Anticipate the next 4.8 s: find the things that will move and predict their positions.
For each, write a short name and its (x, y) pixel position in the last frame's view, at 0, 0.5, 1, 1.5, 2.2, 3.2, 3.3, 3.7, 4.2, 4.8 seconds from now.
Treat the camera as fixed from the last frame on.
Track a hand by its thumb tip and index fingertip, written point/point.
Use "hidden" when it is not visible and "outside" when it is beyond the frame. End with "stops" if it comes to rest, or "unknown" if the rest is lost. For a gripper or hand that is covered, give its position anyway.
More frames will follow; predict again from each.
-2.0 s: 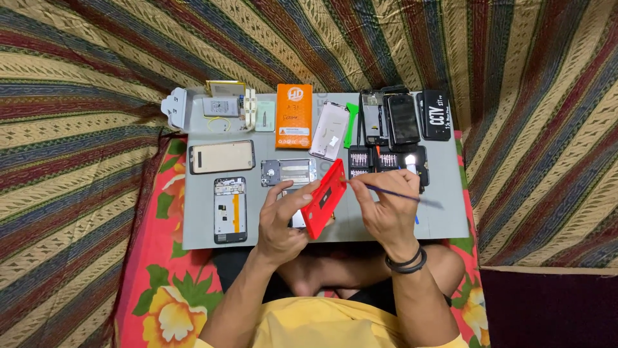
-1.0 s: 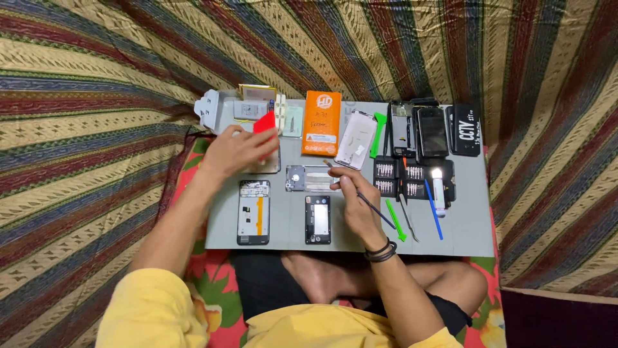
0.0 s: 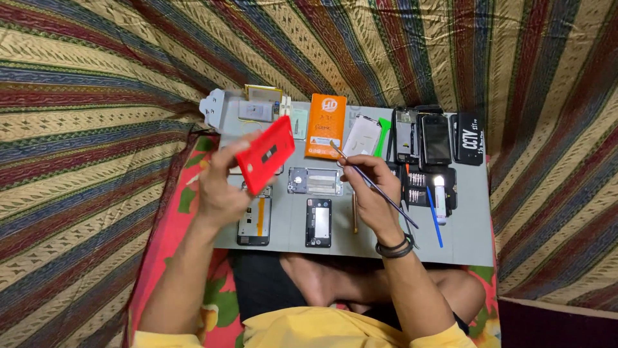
red phone back cover: (267, 155) (325, 187) (342, 187) (348, 189) (352, 189) (351, 187) (353, 187) (366, 189) (360, 183) (356, 194)
thin dark blue paintbrush: (374, 186) (377, 186) (389, 179) (398, 173) (397, 171) (431, 183) (406, 177) (442, 181) (424, 182) (430, 180)
left hand: (276, 180)/(245, 142) (325, 208)/(319, 188) (339, 208)/(338, 186) (345, 209)/(347, 189) (346, 211)/(346, 192) (349, 210)/(341, 187) (349, 208)/(343, 189) (359, 205)/(360, 204) (354, 202)/(350, 188) (358, 218)/(336, 172)
right hand: (346, 168)/(347, 161) (346, 178)/(346, 175) (364, 176)/(364, 182) (372, 168)/(372, 175) (379, 168)/(380, 182) (388, 170)/(384, 175) (379, 172)/(376, 180) (400, 170)/(390, 181) (395, 187)/(384, 201) (401, 184)/(390, 194)

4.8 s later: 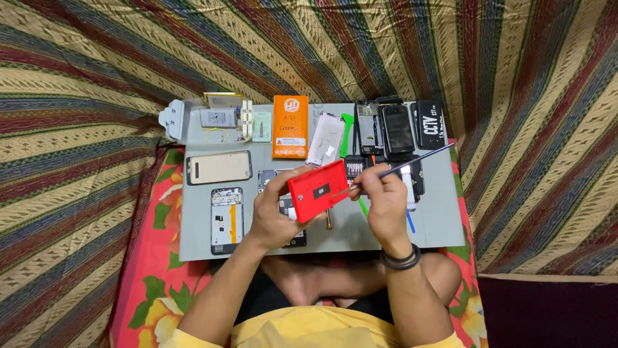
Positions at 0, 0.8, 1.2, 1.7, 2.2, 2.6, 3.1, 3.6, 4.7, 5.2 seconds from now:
red phone back cover: (320, 191) (317, 195) (317, 201) (329, 216) (329, 216) (335, 201) (347, 194) (343, 192) (273, 228) (291, 230)
thin dark blue paintbrush: (391, 170) (400, 208) (398, 208) (376, 209) (381, 213) (373, 184) (366, 161) (379, 162) (422, 200) (423, 190)
left hand: (325, 215)/(297, 172) (325, 222)/(295, 169) (317, 217)/(302, 167) (329, 229)/(321, 176) (329, 230)/(320, 176) (336, 226)/(334, 203) (328, 225)/(336, 223) (323, 226)/(320, 202) (249, 223)/(253, 207) (268, 226)/(270, 203)
right hand: (364, 177)/(355, 188) (356, 184)/(352, 189) (350, 191)/(344, 193) (335, 189)/(329, 188) (340, 194)/(335, 196) (377, 200)/(363, 208) (356, 176)/(348, 172) (367, 177)/(362, 177) (422, 211)/(423, 200) (419, 200)/(424, 189)

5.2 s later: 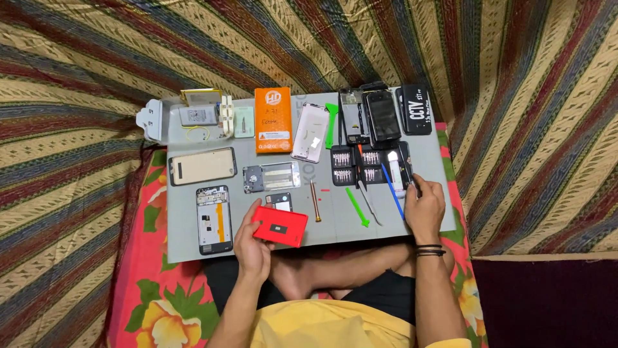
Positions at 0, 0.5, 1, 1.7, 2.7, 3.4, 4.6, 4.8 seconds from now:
red phone back cover: (280, 226) (303, 212) (287, 211) (289, 213) (265, 220) (282, 217) (275, 210) (272, 209)
thin dark blue paintbrush: (412, 179) (401, 186) stops
left hand: (256, 224)/(258, 200) (290, 196)/(290, 175) (252, 191)/(275, 179) (256, 192)/(278, 182) (241, 193)/(260, 187) (270, 203)/(277, 181) (244, 191)/(261, 180) (245, 185)/(262, 173)
right hand: (410, 188)/(414, 177) (324, 211)/(321, 204) (328, 198)/(331, 191) (331, 196)/(331, 195) (296, 206)/(296, 203) (285, 199)/(288, 200) (315, 192)/(313, 188) (301, 217)/(300, 213)

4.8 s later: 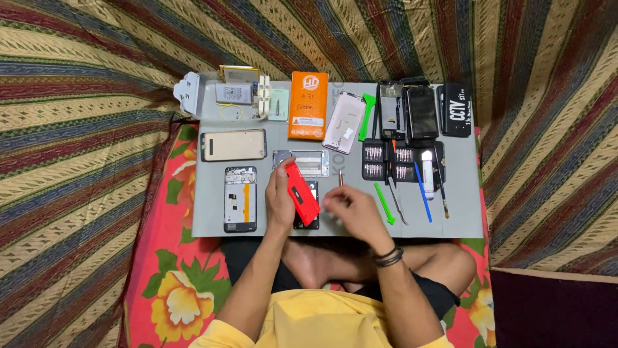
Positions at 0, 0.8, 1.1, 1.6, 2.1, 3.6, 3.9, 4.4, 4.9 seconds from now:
red phone back cover: (301, 192) (311, 196) (311, 197) (315, 200) (315, 200) (323, 203) (323, 203) (324, 203) (320, 200)
left hand: (278, 165)/(294, 154) (293, 169)/(307, 158) (294, 169)/(307, 158) (302, 170)/(312, 161) (304, 172)/(312, 161) (314, 176)/(321, 163) (316, 176)/(322, 163) (317, 178)/(323, 164) (311, 176)/(318, 163)
right hand: (328, 204)/(327, 199) (320, 193)/(324, 199) (322, 201)/(318, 191) (322, 201)/(320, 194) (319, 200)/(320, 199) (327, 191)/(322, 184) (325, 187)/(324, 183) (323, 186)/(324, 183) (323, 181)/(324, 181)

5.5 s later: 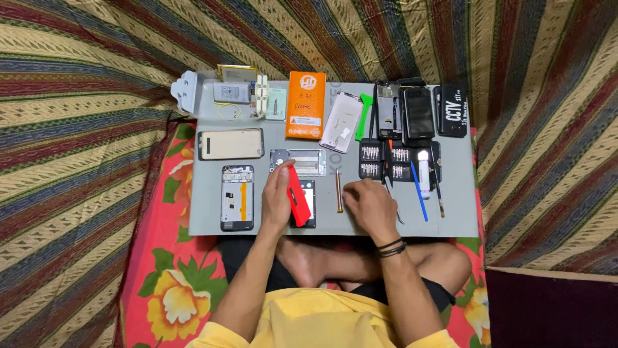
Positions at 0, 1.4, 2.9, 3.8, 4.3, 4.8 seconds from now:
red phone back cover: (297, 195) (308, 196) (316, 202) stops
left hand: (284, 167)/(295, 159) (294, 170)/(305, 160) (311, 179)/(313, 164) (311, 185)/(313, 166) (314, 190)/(314, 168) (308, 185)/(314, 167)
right hand: (347, 196)/(346, 190) (347, 184)/(347, 183) (327, 192)/(328, 190) (321, 191)/(323, 188) stops

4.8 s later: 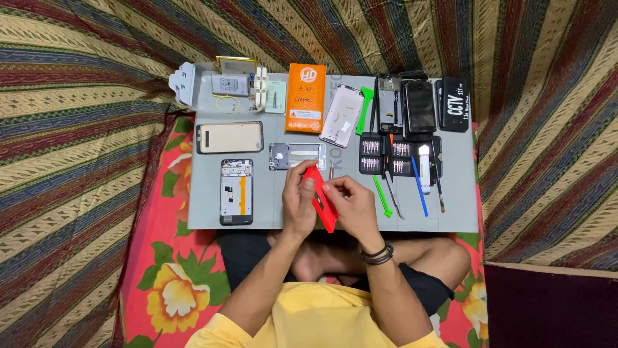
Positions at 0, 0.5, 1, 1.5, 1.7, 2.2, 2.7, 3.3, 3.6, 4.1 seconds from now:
red phone back cover: (323, 199) (327, 201) (326, 198) (332, 205) (333, 206) (332, 205) (333, 205) (333, 204) (328, 209) (316, 211)
left hand: (312, 180)/(318, 161) (321, 180)/(322, 163) (305, 168)/(317, 158) (331, 185)/(332, 165) (333, 186)/(332, 165) (324, 182)/(328, 165) (329, 182)/(330, 165) (328, 181)/(330, 165) (316, 184)/(322, 172) (315, 223)/(307, 207)
right hand: (326, 188)/(326, 188) (328, 188)/(328, 188) (333, 197)/(330, 194) (335, 191)/(332, 191) (336, 191)/(334, 192) (335, 194)/(333, 195) (336, 195)/(334, 193) (335, 192)/(337, 198) (331, 199)/(334, 208) (330, 202)/(333, 213)

